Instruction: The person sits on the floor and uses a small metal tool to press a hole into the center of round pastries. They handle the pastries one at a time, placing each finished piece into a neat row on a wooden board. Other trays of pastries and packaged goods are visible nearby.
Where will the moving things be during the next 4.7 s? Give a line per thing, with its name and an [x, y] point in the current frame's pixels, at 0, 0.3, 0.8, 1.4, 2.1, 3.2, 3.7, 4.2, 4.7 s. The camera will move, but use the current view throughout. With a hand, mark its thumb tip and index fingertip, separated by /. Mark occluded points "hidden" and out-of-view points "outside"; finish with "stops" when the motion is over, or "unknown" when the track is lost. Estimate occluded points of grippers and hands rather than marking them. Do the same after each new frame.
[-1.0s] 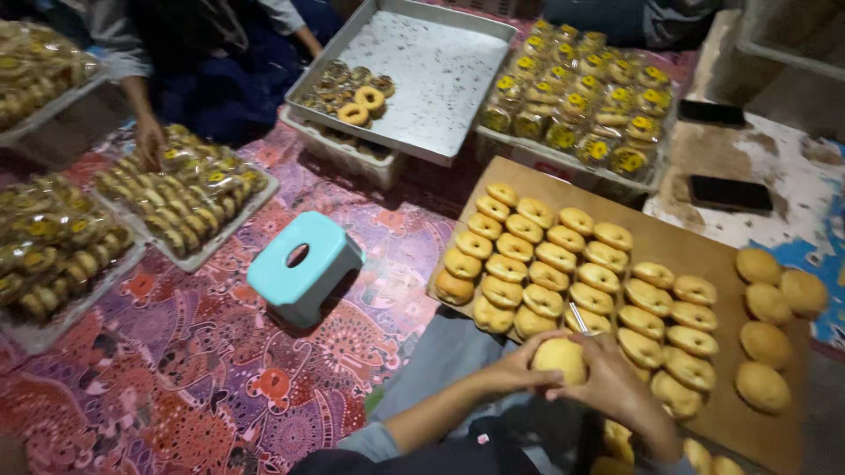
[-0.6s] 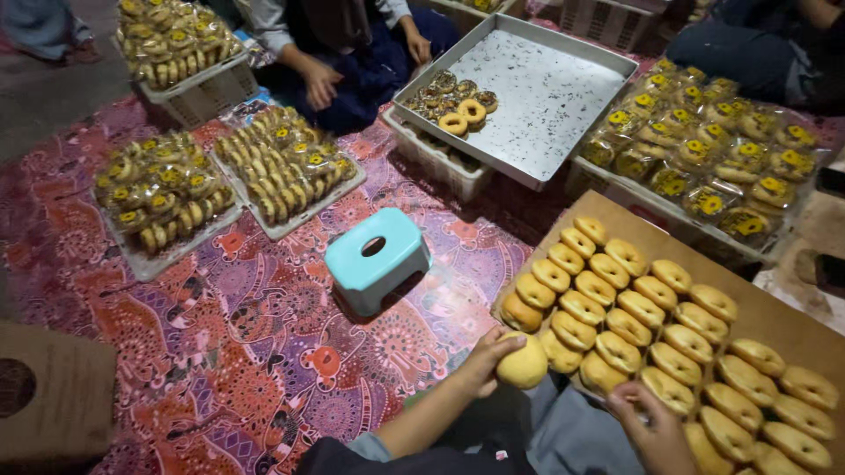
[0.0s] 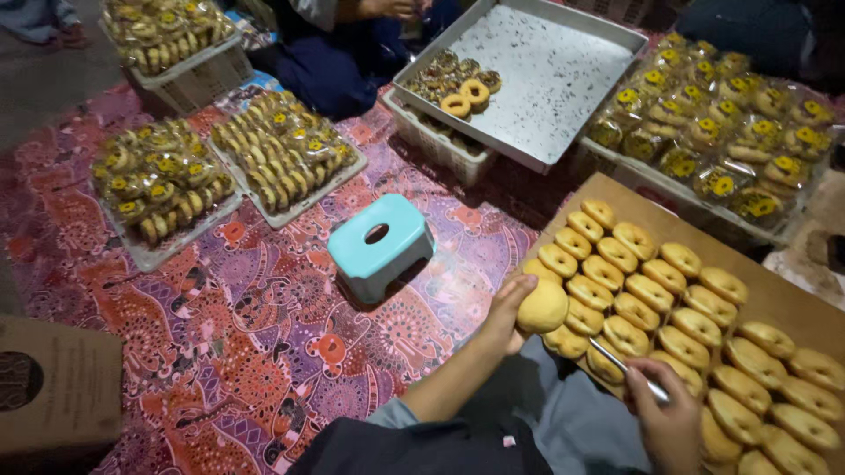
small metal tool: [626, 369] [582, 336] [500, 275] [578, 319] [557, 292] [599, 364] [623, 388] hidden hidden
round golden pastry: [541, 305] [521, 302] [371, 286] [393, 289] [468, 296] [550, 324] [572, 358] [672, 434] [733, 458]
left hand: [532, 280]/[539, 277] [506, 278]/[513, 275] [349, 275]/[352, 270] [372, 274]/[377, 269] [452, 275]/[463, 270] [548, 298]/[558, 290] [587, 343]/[595, 338] [688, 417]/[690, 411] [755, 436]/[759, 441]
right hand: [644, 379]/[642, 373] [706, 396]/[714, 380] [504, 289]/[501, 278] [514, 303]/[508, 296] [584, 287]/[571, 278] [616, 358]/[620, 374] [630, 373]/[631, 388] [726, 444]/[721, 452] [793, 463]/[783, 466]

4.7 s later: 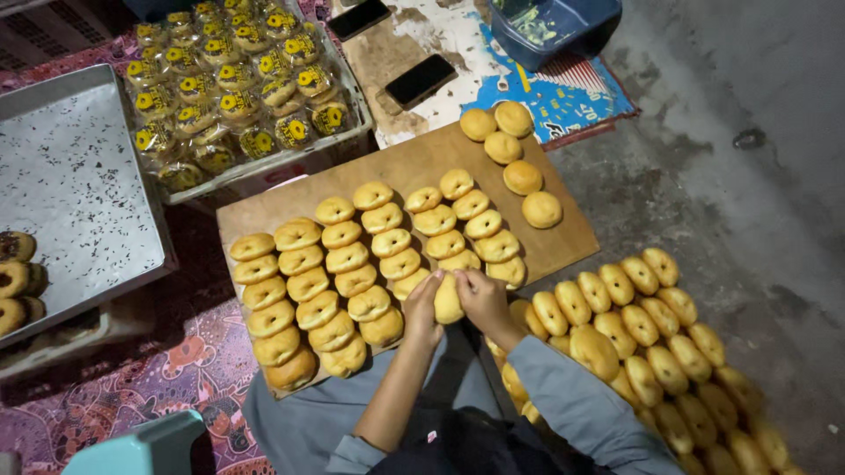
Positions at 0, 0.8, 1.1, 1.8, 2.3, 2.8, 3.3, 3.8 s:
small metal tool: hidden [556, 160] [579, 186] [521, 194] [489, 255] [472, 279] [486, 281] [496, 261]
round golden pastry: [448, 298] [423, 159] [422, 175] [414, 180] stops
round golden pastry: [541, 208] [541, 208] [542, 201] [498, 221] [445, 245] [440, 265] [460, 284] [470, 272]
left hand: [438, 275]/[445, 271] [431, 176]/[428, 140] [415, 188]/[430, 163] [482, 211]/[487, 197] [424, 224]/[431, 216] [443, 246]/[444, 238] [455, 258]/[462, 257] [456, 250]/[456, 244]
right hand: [457, 275]/[458, 280] [555, 174]/[553, 170] [532, 212]/[566, 184] [539, 203]/[529, 201] [493, 255]/[500, 252] [478, 269]/[484, 275] [478, 262]/[485, 272] [481, 245]/[484, 254]

